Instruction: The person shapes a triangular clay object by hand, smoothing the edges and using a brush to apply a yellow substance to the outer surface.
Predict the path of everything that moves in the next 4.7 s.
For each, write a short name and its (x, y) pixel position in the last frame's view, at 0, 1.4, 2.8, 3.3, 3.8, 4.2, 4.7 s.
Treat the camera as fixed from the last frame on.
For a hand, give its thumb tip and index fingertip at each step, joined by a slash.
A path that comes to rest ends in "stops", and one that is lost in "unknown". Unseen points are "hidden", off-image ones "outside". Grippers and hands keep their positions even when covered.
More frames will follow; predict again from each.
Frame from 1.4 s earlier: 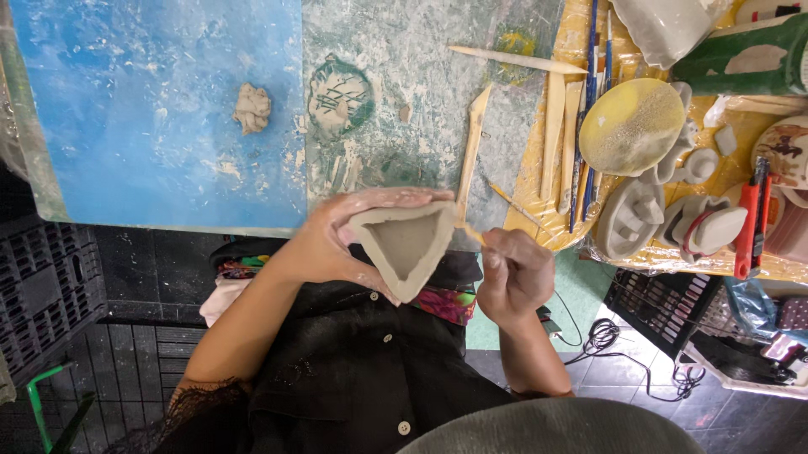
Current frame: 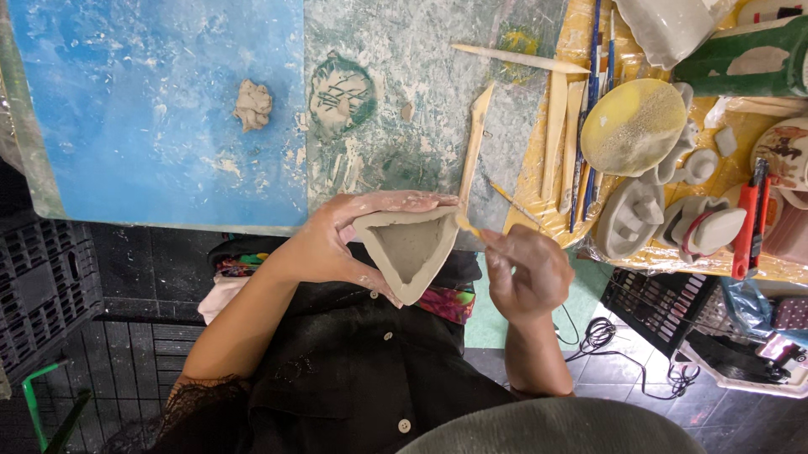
triangular grey clay pot: (408, 250) (407, 239) (402, 220) (405, 221) (403, 215) (403, 214) (411, 223)
small yellow sculpting tool: (473, 230) (439, 294) (499, 157) stops
left hand: (390, 294)/(423, 205) (374, 291)/(427, 180) (387, 272)/(422, 165) (379, 277)/(425, 163) (378, 267)/(421, 159) (375, 264)/(420, 159) (390, 274)/(426, 170)
right hand: (493, 238)/(504, 232) (449, 314)/(448, 314) (449, 274)/(447, 203) (447, 292)/(436, 206) (429, 326)/(416, 242) (424, 327)/(403, 252) (471, 279)/(459, 201)

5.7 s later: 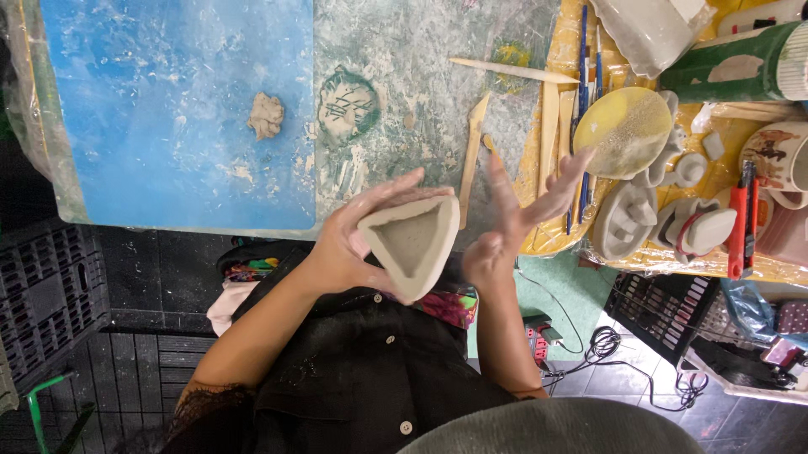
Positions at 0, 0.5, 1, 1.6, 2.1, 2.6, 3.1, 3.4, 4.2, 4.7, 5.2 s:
triangular grey clay pot: (413, 242) (419, 208) (414, 237) (418, 241) (404, 221) (396, 217) (394, 211) (402, 214) (412, 207) stops
left hand: (403, 296)/(414, 178) (425, 250)/(412, 172) (408, 286)/(417, 173) (414, 286)/(432, 191) (409, 252)/(432, 182) (388, 263)/(422, 168) (405, 267)/(398, 161) (406, 248)/(421, 173) (407, 263)/(424, 182) (406, 256)/(424, 171) (403, 253)/(418, 151)
right hand: (493, 244)/(483, 170) (490, 218)/(512, 188) (454, 295)/(444, 241) (465, 284)/(450, 223) (482, 235)/(485, 212) (486, 219)/(497, 183) (480, 221)/(505, 183) (469, 250)/(477, 229) (420, 279)/(427, 238) (421, 274)/(427, 231) (438, 250)/(449, 202)

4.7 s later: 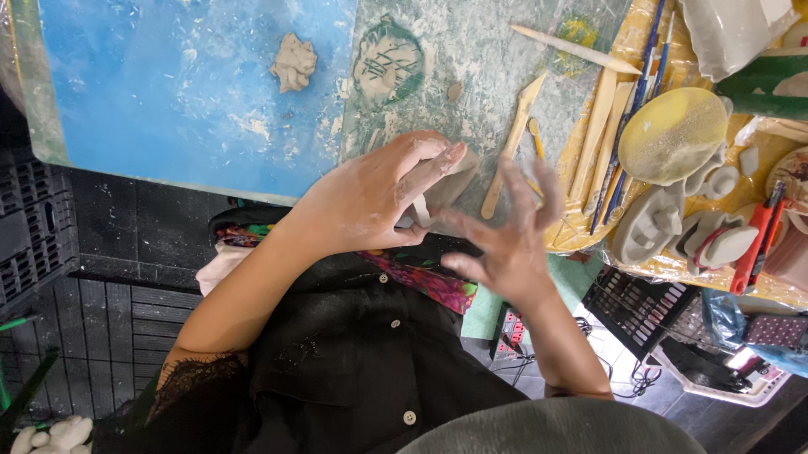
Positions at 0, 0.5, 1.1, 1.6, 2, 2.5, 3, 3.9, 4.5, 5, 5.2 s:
triangular grey clay pot: (442, 185) (439, 182) (434, 179) (434, 179) (435, 177) (438, 179) (435, 182) (441, 180) (431, 169) (405, 201) (387, 216)
left hand: (423, 238)/(465, 148) (422, 234)/(463, 124) (424, 230)/(440, 107) (426, 234)/(441, 108) (427, 234)/(440, 107) (424, 238)/(446, 113) (426, 239)/(454, 128) (420, 235)/(462, 162) (423, 216)/(431, 99) (420, 262)/(298, 73) (373, 195)/(372, 68)
right hand: (438, 258)/(446, 212) (460, 235)/(475, 185) (453, 234)/(459, 185) (428, 257)/(432, 206) (419, 271)/(428, 215) (425, 260)/(434, 204) (448, 245)/(460, 185) (442, 272)/(453, 217) (500, 187)/(508, 152) (468, 228)/(456, 196) (488, 250)/(472, 200)

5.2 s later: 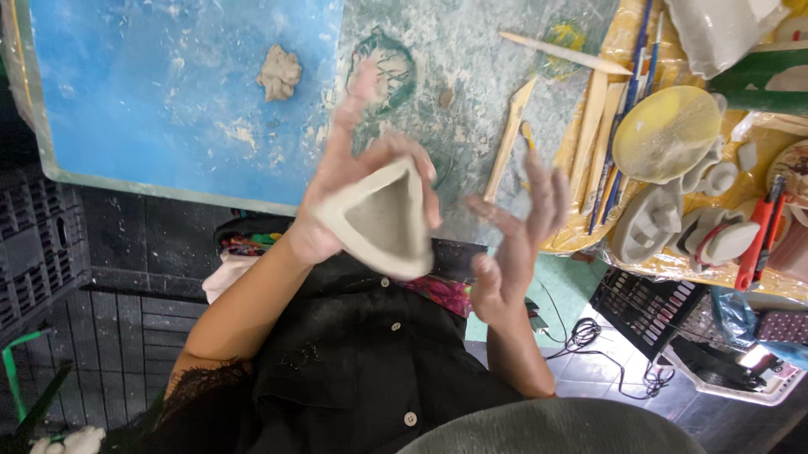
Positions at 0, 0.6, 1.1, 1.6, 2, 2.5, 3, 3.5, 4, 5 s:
triangular grey clay pot: (381, 218) (365, 188) (402, 190) (400, 187) (397, 193) (377, 203) (396, 154) (387, 168) (408, 176) (391, 157)
small yellow sculpting tool: (529, 139) (529, 139) (538, 254) (468, 241) (466, 234) (420, 284) (625, 161) (584, 210) (662, 234) (743, 181)
yellow shallow bowl: (667, 134) (667, 134) (667, 134) (667, 134) (667, 134) (667, 134) (667, 134) (667, 134) (667, 134) (718, 120)
left hand: (364, 198)/(364, 72) (323, 120)/(396, 190) (383, 180)/(434, 141) (388, 178)/(428, 154) (391, 188)/(424, 168) (344, 181)/(405, 185) (346, 143)/(400, 94) (339, 121)/(422, 120) (365, 139)/(438, 127) (343, 107)/(419, 112)
right hand: (482, 250)/(467, 200) (557, 182)/(568, 183) (551, 259)/(579, 256) (487, 240)/(516, 241) (493, 236)/(520, 240) (459, 289)/(486, 274) (639, 152)/(644, 158) (556, 210)/(579, 199) (587, 205)/(604, 194) (646, 193)/(676, 175)

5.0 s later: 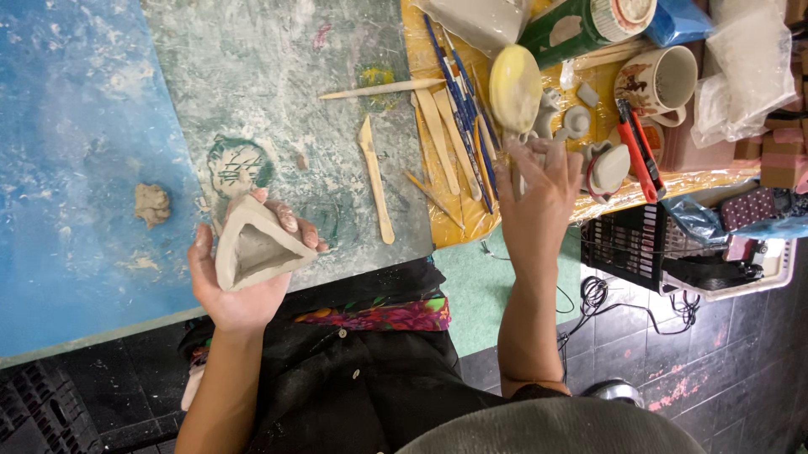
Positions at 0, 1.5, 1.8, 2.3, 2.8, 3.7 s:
yellow shallow bowl: (515, 88) (525, 75) (506, 85) stops
right hand: (499, 167)/(510, 144) (513, 174)/(517, 164) (503, 179)/(503, 168) (473, 189)/(480, 181) (500, 182)/(506, 177) (464, 176)/(473, 177)

